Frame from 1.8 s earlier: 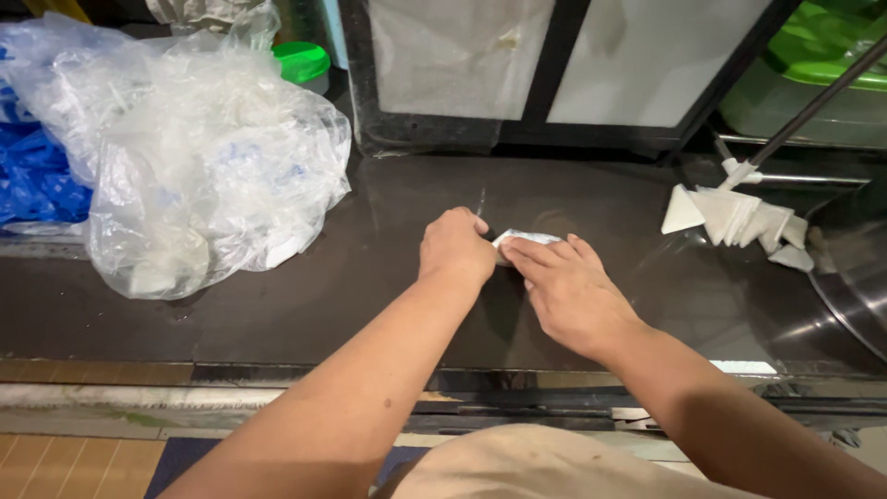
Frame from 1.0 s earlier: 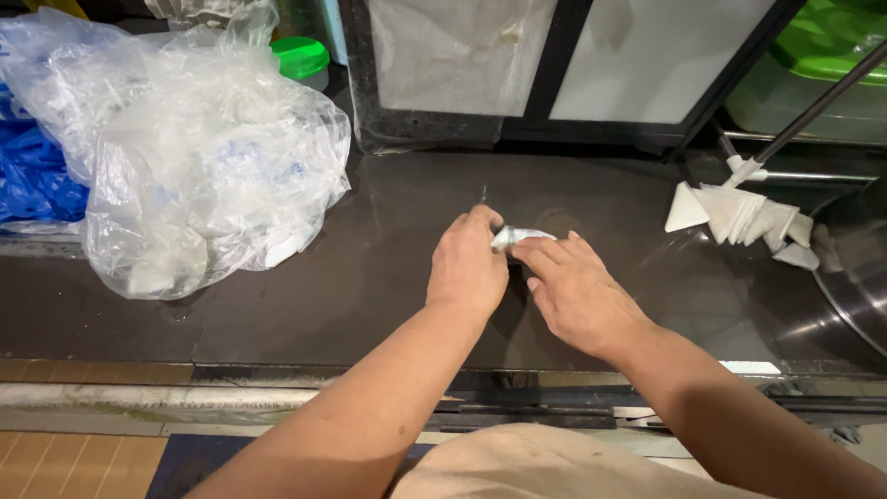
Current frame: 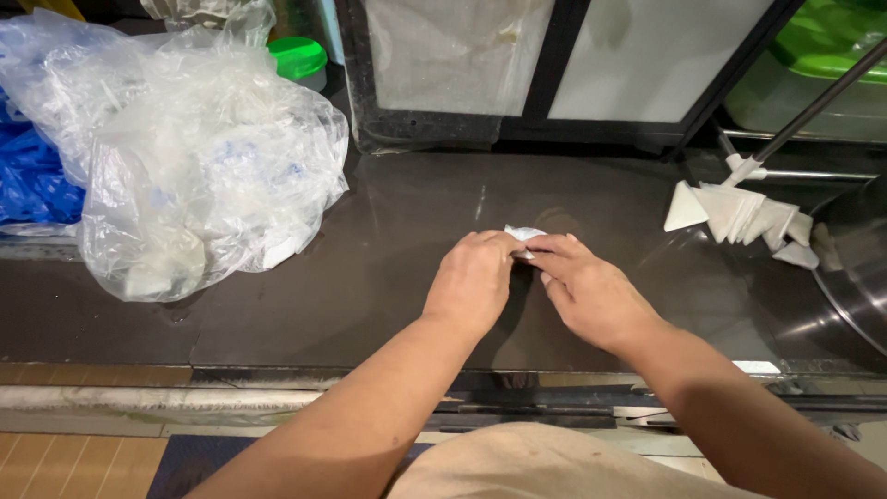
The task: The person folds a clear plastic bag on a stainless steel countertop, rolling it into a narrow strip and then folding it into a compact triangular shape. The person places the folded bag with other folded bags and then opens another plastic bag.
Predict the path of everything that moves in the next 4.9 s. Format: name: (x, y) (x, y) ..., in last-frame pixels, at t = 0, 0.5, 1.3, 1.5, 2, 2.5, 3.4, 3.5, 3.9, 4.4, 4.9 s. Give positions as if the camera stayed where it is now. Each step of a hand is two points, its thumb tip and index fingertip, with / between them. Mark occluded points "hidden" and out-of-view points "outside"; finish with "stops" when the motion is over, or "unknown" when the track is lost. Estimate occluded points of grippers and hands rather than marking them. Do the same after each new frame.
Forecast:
left hand: (503, 256)/(517, 248) (505, 268)/(522, 250) (514, 269)/(524, 254) (518, 262)/(528, 250) (515, 258)/(523, 254) (510, 258)/(522, 254) (517, 256)/(510, 253) (512, 259)/(504, 238) (507, 262)/(514, 236) (509, 283)/(520, 264) (518, 273)/(528, 256)
right hand: (547, 280)/(526, 260) (574, 283)/(547, 267) (569, 280)/(548, 255) (564, 282)/(539, 256) (566, 255)/(557, 232) (540, 248)/(557, 242) (529, 248)/(539, 236) (528, 252)/(538, 239) (536, 250)/(543, 234) (555, 249)/(544, 243) (555, 250)/(541, 234)

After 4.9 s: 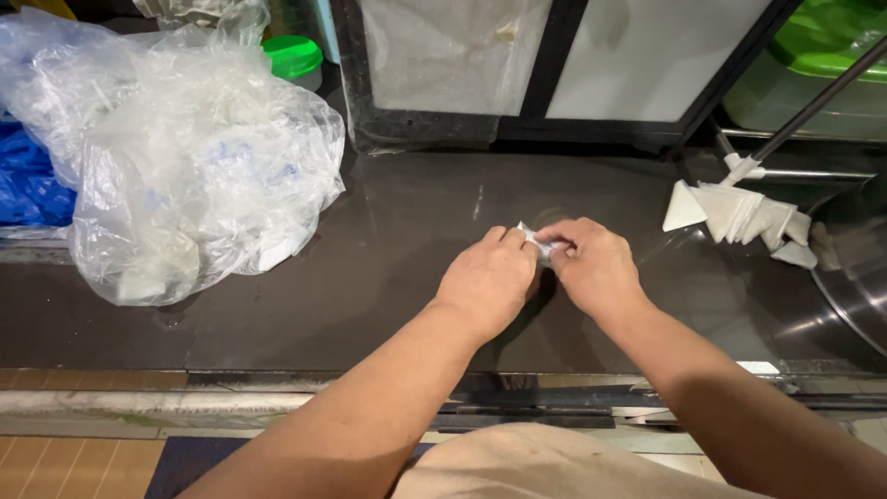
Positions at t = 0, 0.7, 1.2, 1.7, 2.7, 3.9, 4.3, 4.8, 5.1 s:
small folded white plastic bag: (536, 245) (524, 244) (525, 246) (530, 254) (525, 259) (516, 252) (520, 259) (514, 254) (515, 252)
left hand: (518, 273)/(528, 256) (503, 254)/(498, 253) (504, 243)/(498, 245) (510, 259)/(508, 245) (509, 256)/(509, 249) (485, 251)/(504, 240) (494, 263)/(498, 245) (499, 254)/(496, 246) (489, 254)/(493, 250)
right hand: (555, 250)/(541, 235) (551, 262)/(525, 246) (558, 260)/(533, 248) (551, 268)/(542, 251) (535, 258)/(525, 248) (538, 281)/(526, 260) (531, 259)/(518, 240) (527, 282)/(528, 270) (530, 277)/(526, 264)

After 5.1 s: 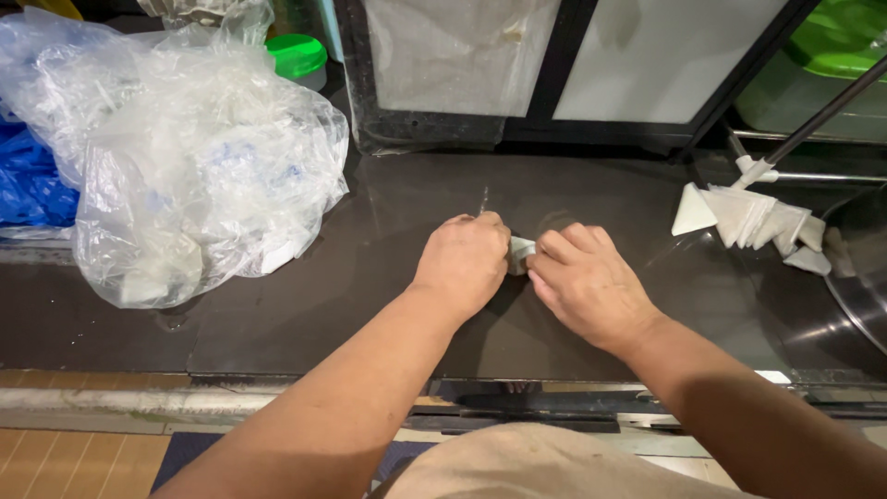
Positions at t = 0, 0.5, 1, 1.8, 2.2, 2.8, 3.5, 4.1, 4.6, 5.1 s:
small folded white plastic bag: (520, 254) (512, 250) (516, 253) (533, 233) (535, 236) (534, 235) (539, 246) (523, 246) (531, 262) (518, 254)
left hand: (493, 255)/(497, 251) (506, 250)/(500, 249) (500, 251)/(500, 245) (515, 234)/(509, 239) (523, 240)/(517, 235) (510, 219)/(514, 219) (526, 237)/(530, 242) (535, 261)/(521, 236) (538, 276)/(530, 244) (519, 262)/(529, 244)
right hand: (535, 279)/(531, 265) (524, 254)/(521, 245) (528, 256)/(527, 253) (529, 230)/(519, 234) (539, 239)/(527, 237) (546, 237)/(539, 234) (556, 243)/(543, 241) (539, 249)/(536, 249) (540, 258)/(544, 260) (541, 267)/(525, 252)

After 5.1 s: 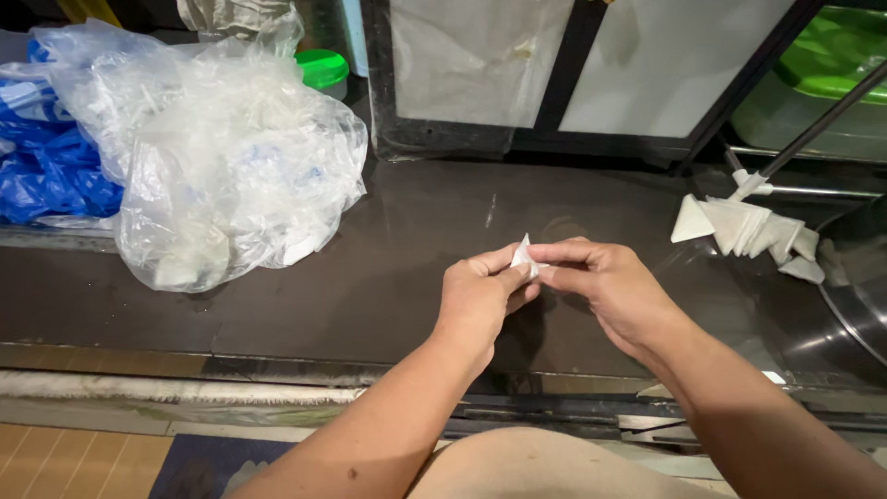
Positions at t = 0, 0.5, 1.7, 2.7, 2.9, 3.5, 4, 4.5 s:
small folded white plastic bag: (524, 258) (533, 250) (523, 235) (545, 257) (538, 243) (541, 241) (530, 267) (539, 246)
left hand: (524, 265)/(534, 249) (535, 259)/(543, 237) (528, 245)/(534, 216) (538, 258)/(547, 227) (528, 251)/(533, 217) (530, 248)/(536, 215) (533, 238)/(541, 248) (538, 255)/(549, 227)
right hand: (545, 270)/(530, 257) (553, 251)/(551, 248) (529, 233)/(533, 234) (549, 242)/(550, 248) (540, 256)/(540, 250) (542, 256)/(546, 261) (539, 265)/(537, 262) (556, 251)/(554, 240)

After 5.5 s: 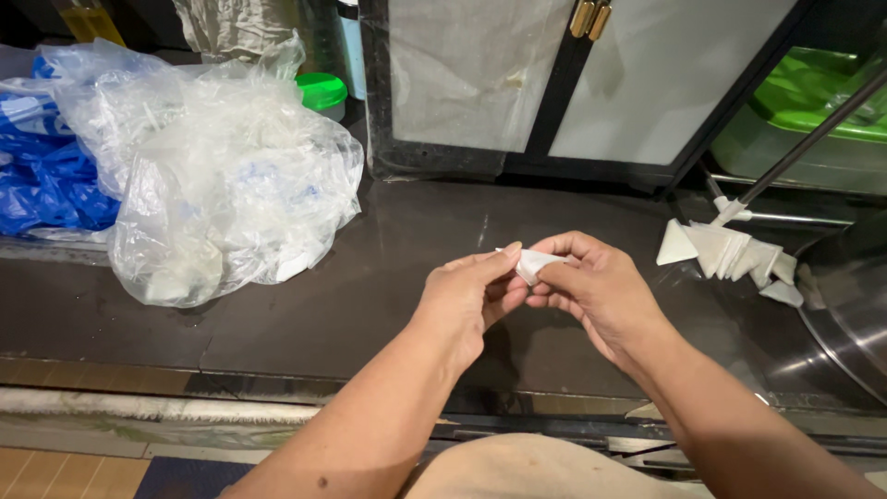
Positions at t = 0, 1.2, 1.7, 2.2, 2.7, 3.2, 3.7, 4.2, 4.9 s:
small folded white plastic bag: (535, 265) (525, 269) (521, 270) (519, 266) (537, 275) (539, 279) (513, 251) (522, 240) (541, 272)
left hand: (513, 247)/(516, 255) (528, 275)/(501, 246) (534, 278)/(507, 224) (501, 248)/(516, 255) (522, 254)/(524, 258) (525, 258)/(526, 265) (529, 248)/(532, 247) (475, 208)/(508, 237) (523, 255)/(528, 265)
right hand: (540, 266)/(532, 256) (560, 261)/(533, 265) (548, 258)/(536, 270) (524, 279)/(521, 248) (535, 266)/(527, 265) (538, 252)/(531, 267) (532, 265)/(525, 280) (542, 251)/(534, 265) (545, 249)/(531, 256)

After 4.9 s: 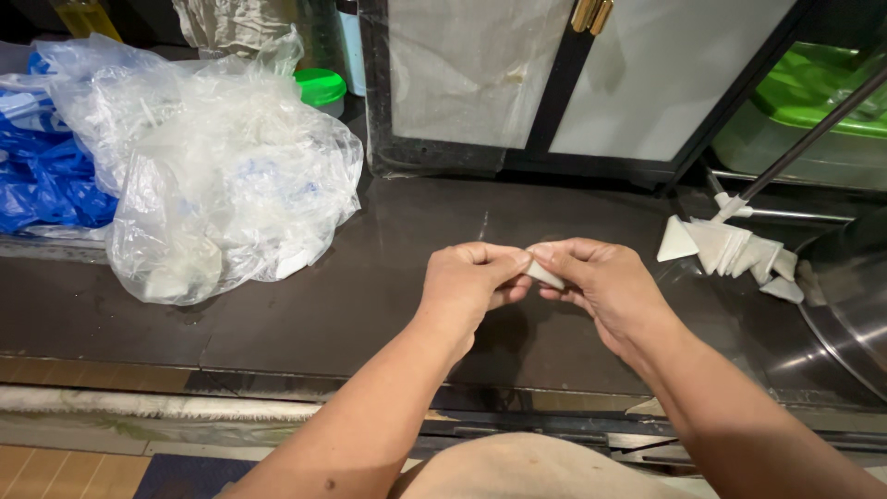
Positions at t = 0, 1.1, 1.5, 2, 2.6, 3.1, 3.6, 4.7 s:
small folded white plastic bag: (542, 272) (530, 253) (521, 259) (528, 263) (538, 256) (624, 235) (660, 251) (702, 241)
left hand: (524, 255)/(529, 264) (527, 249)/(526, 259) (508, 247)/(512, 254) (510, 251)/(518, 254) (515, 246)/(524, 242) (525, 249)/(534, 244) (559, 271)/(568, 257) (459, 266)/(440, 222)
right hand: (546, 249)/(532, 255) (537, 263)/(531, 279) (536, 274)/(528, 280) (537, 288)/(537, 303) (596, 242)/(581, 250) (631, 233)/(635, 238) (657, 255)/(704, 241) (688, 253)/(736, 226)

